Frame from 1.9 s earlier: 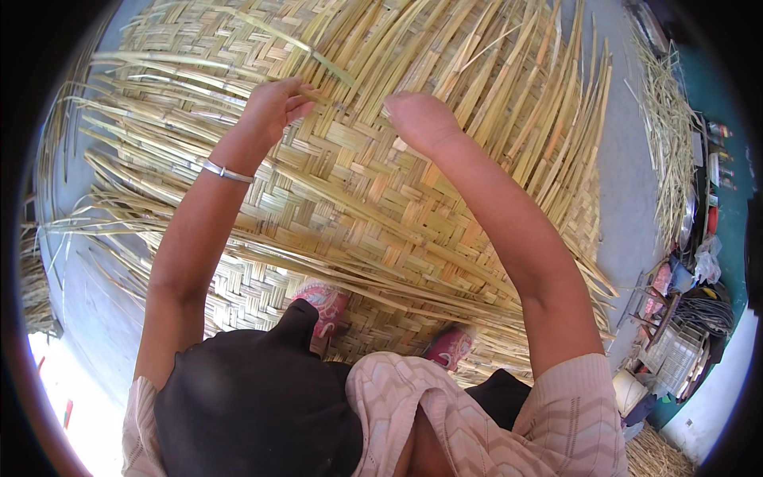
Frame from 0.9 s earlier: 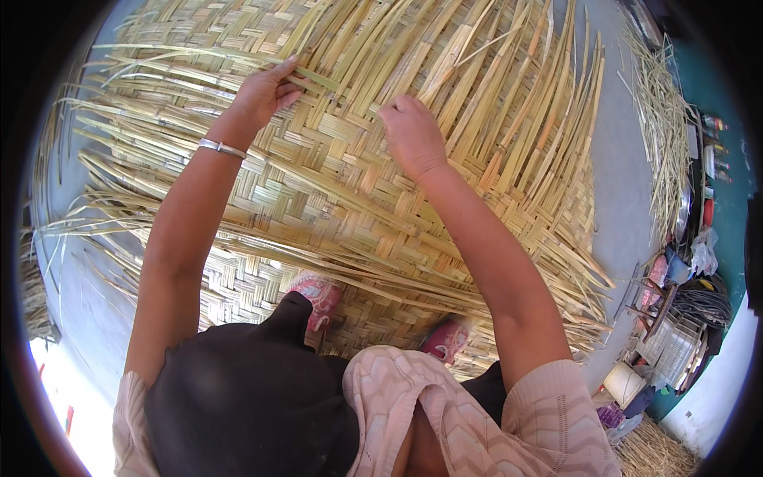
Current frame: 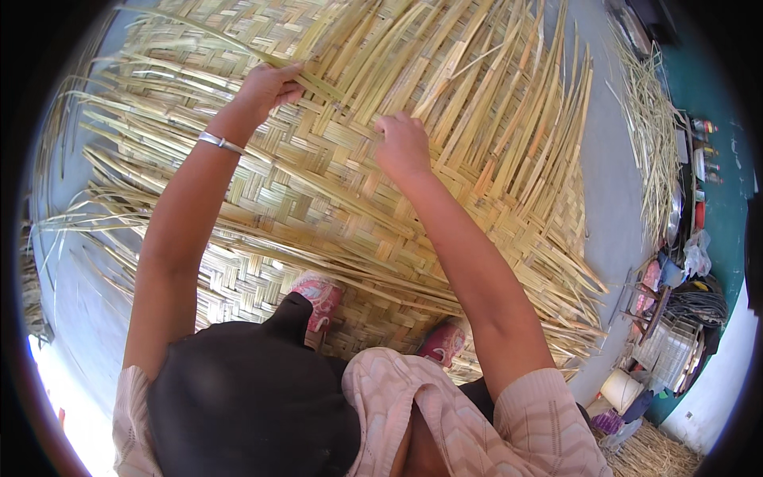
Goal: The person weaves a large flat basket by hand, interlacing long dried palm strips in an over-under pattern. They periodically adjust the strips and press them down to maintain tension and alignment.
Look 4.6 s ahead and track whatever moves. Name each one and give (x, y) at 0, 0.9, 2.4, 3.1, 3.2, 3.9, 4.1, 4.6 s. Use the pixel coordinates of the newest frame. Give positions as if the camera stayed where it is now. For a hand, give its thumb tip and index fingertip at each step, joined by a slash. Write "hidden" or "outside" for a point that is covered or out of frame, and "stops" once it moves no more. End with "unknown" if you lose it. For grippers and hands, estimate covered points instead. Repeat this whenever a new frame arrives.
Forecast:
greenish palm strip: (300, 76) (278, 62) (362, 34) (351, 53) (348, 53) (323, 91) stops
bunch of dried palm strips: (364, 50) (364, 50) (330, 26) (337, 22) (336, 18) (324, 27) stops
left hand: (300, 64)/(302, 70) (284, 76)/(299, 61) (314, 65)/(313, 64) (320, 71)/(325, 67) (319, 70)/(325, 67) (313, 59)/(325, 61) (309, 52)/(322, 50) (304, 43)/(318, 39)
right hand: (388, 142)/(379, 132) (314, 102)/(329, 99) (333, 91)/(341, 98) (333, 91)/(341, 95) (331, 92)/(340, 95) (324, 102)/(325, 98) (324, 103)/(328, 96) (323, 103)/(331, 96)

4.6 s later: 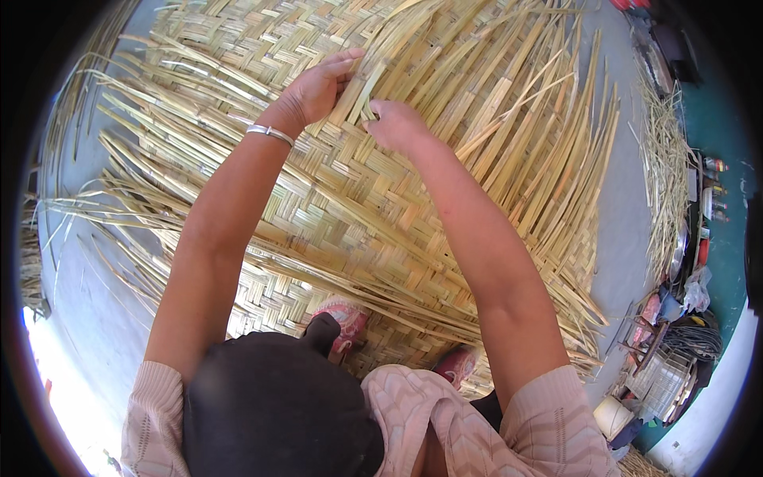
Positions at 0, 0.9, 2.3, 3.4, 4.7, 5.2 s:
greenish palm strip: (367, 112) (368, 108) (345, 87) (248, 69) (268, 89) hidden
long yellow palm strip: (358, 213) (358, 213) (358, 213) (358, 213) (331, 203) (201, 101)
bunch of dried palm strips: (381, 50) (388, 36) (392, 58) stops
left hand: (351, 61)/(364, 57) (350, 42)/(364, 53) (325, 76)/(337, 70) (321, 101)/(307, 93) (291, 139)/(301, 148) unknown
right hand: (365, 126)/(371, 119) (364, 124)/(371, 116) (366, 128)/(372, 124) (369, 150)/(364, 128) (372, 229)/(379, 214) (440, 192)/(451, 176)

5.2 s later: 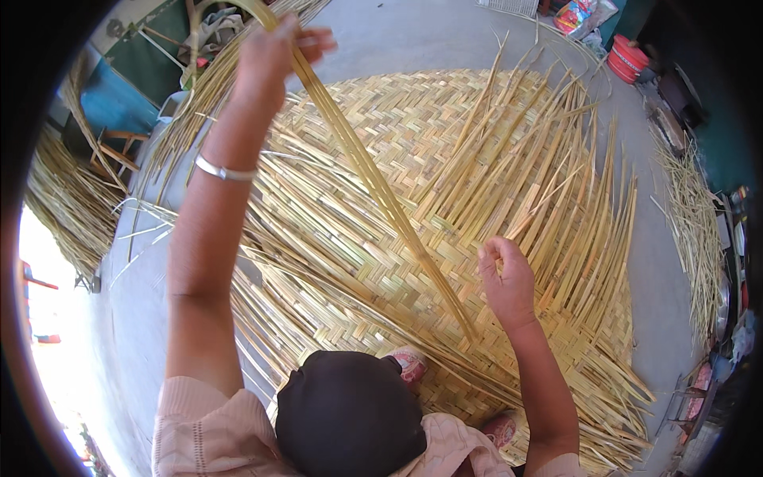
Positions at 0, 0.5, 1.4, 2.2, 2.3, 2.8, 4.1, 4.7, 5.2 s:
long yellow palm strip: (370, 173) (695, 187) (528, 213) (517, 195) (517, 197) (521, 202) (497, 224) (476, 184) (473, 183)
bunch of dried palm strips: (471, 167) (471, 167) (471, 167) (466, 174) (469, 172) (491, 178) (503, 172) (460, 143) (463, 142)
left hand: (299, 14)/(300, 11) (555, 81)/(580, 81) (452, 183)/(454, 171) (473, 176)/(458, 179) (474, 159)/(469, 171) (495, 177)/(497, 190) (504, 180)/(505, 184) (454, 127)/(462, 135) (457, 110)/(463, 122)
right hand: (481, 253)/(488, 246) (505, 231)/(520, 215) (514, 238)/(508, 239) (501, 210)/(507, 213) (502, 211)/(506, 213) (509, 210)/(508, 211) (494, 235)/(498, 224) (498, 227)/(500, 231) (498, 227)/(504, 237)

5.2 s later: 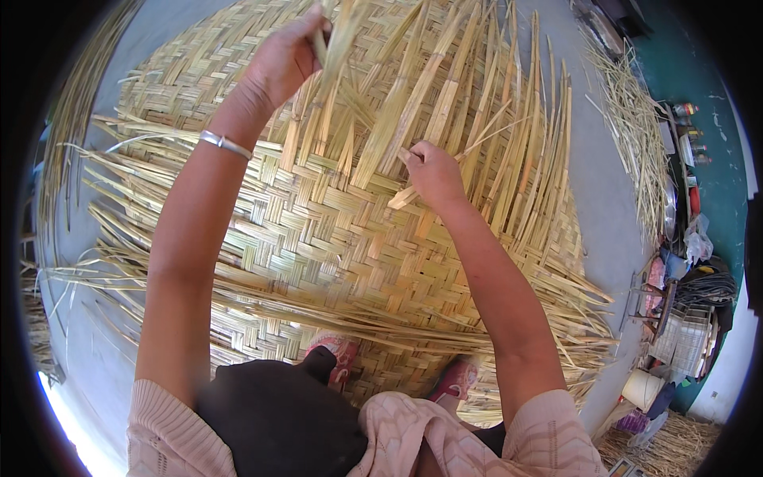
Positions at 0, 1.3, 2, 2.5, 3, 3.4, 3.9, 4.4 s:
long yellow palm strip: (355, 105) (320, 102) (303, 117) (271, 111) (305, 121) (336, 145) (341, 159) (352, 163)
bunch of dried palm strips: (334, 54) (348, 95) stops
left hand: (315, 13)/(327, 27) (297, 41)/(306, 49) (268, 98)/(267, 101) (192, 87)/(191, 91) (251, 99)/(245, 86) (298, 123)/(277, 122) (322, 162)/(323, 138) (340, 174)/(336, 141)
right hand: (402, 152)/(412, 161) (402, 156)/(412, 167) (426, 155)/(431, 154) (438, 163)/(446, 166) (425, 168)/(429, 175) (413, 173)/(425, 179) (411, 184)/(419, 188) (416, 175)/(423, 175)

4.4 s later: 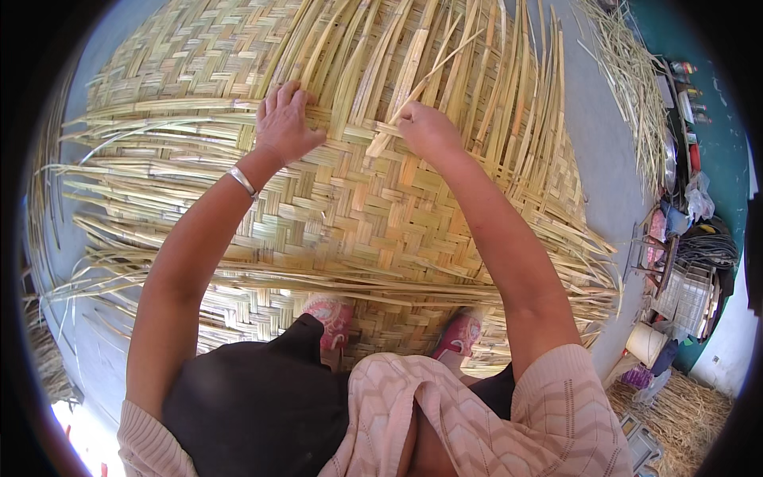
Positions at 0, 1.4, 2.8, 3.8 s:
long yellow palm strip: (328, 117) (385, 128) (404, 138) (378, 141)
pale split-tipped palm strip: (399, 113) (409, 109) (400, 92) (373, 85)
left hand: (317, 130)/(309, 97) (381, 103)/(377, 94) (376, 124)/(377, 120) (373, 144)/(350, 137)
right hand: (398, 121)/(406, 122) (401, 117)/(407, 119) (387, 116)/(392, 118) (376, 114)/(375, 110)

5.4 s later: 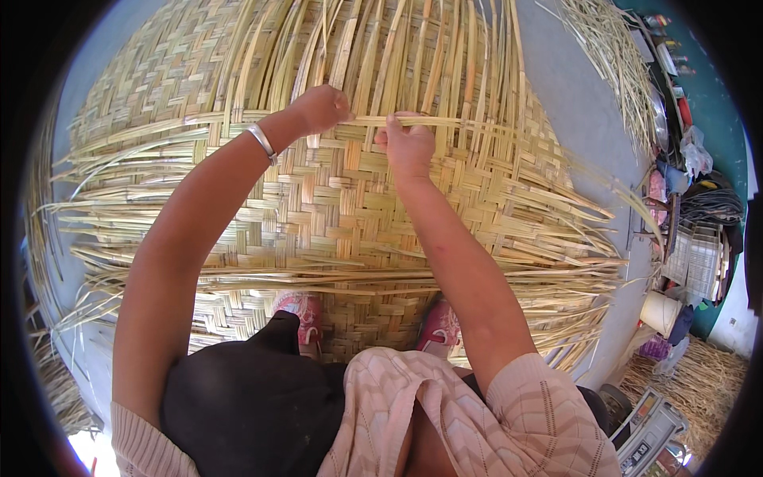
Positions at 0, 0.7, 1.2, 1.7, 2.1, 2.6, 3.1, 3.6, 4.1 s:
long yellow palm strip: (372, 122) (373, 122) (378, 118) (382, 121) (391, 124) (397, 116) (360, 76) hidden hidden
left hand: (350, 118)/(343, 116) (343, 122)/(339, 118) (359, 121)/(334, 119) (358, 126)/(337, 121) (353, 126)/(338, 122) (352, 124)/(337, 120) (343, 107)/(333, 113) (331, 92)/(321, 95) (328, 80)/(328, 83)
right hand: (390, 117)/(390, 118) (391, 118)/(389, 123) (398, 111)/(396, 112) (406, 113)/(404, 115) (414, 121)/(415, 121) (460, 103)/(449, 107) (358, 20)/(383, 23) (405, 85)/(407, 88) (409, 87)/(409, 89)

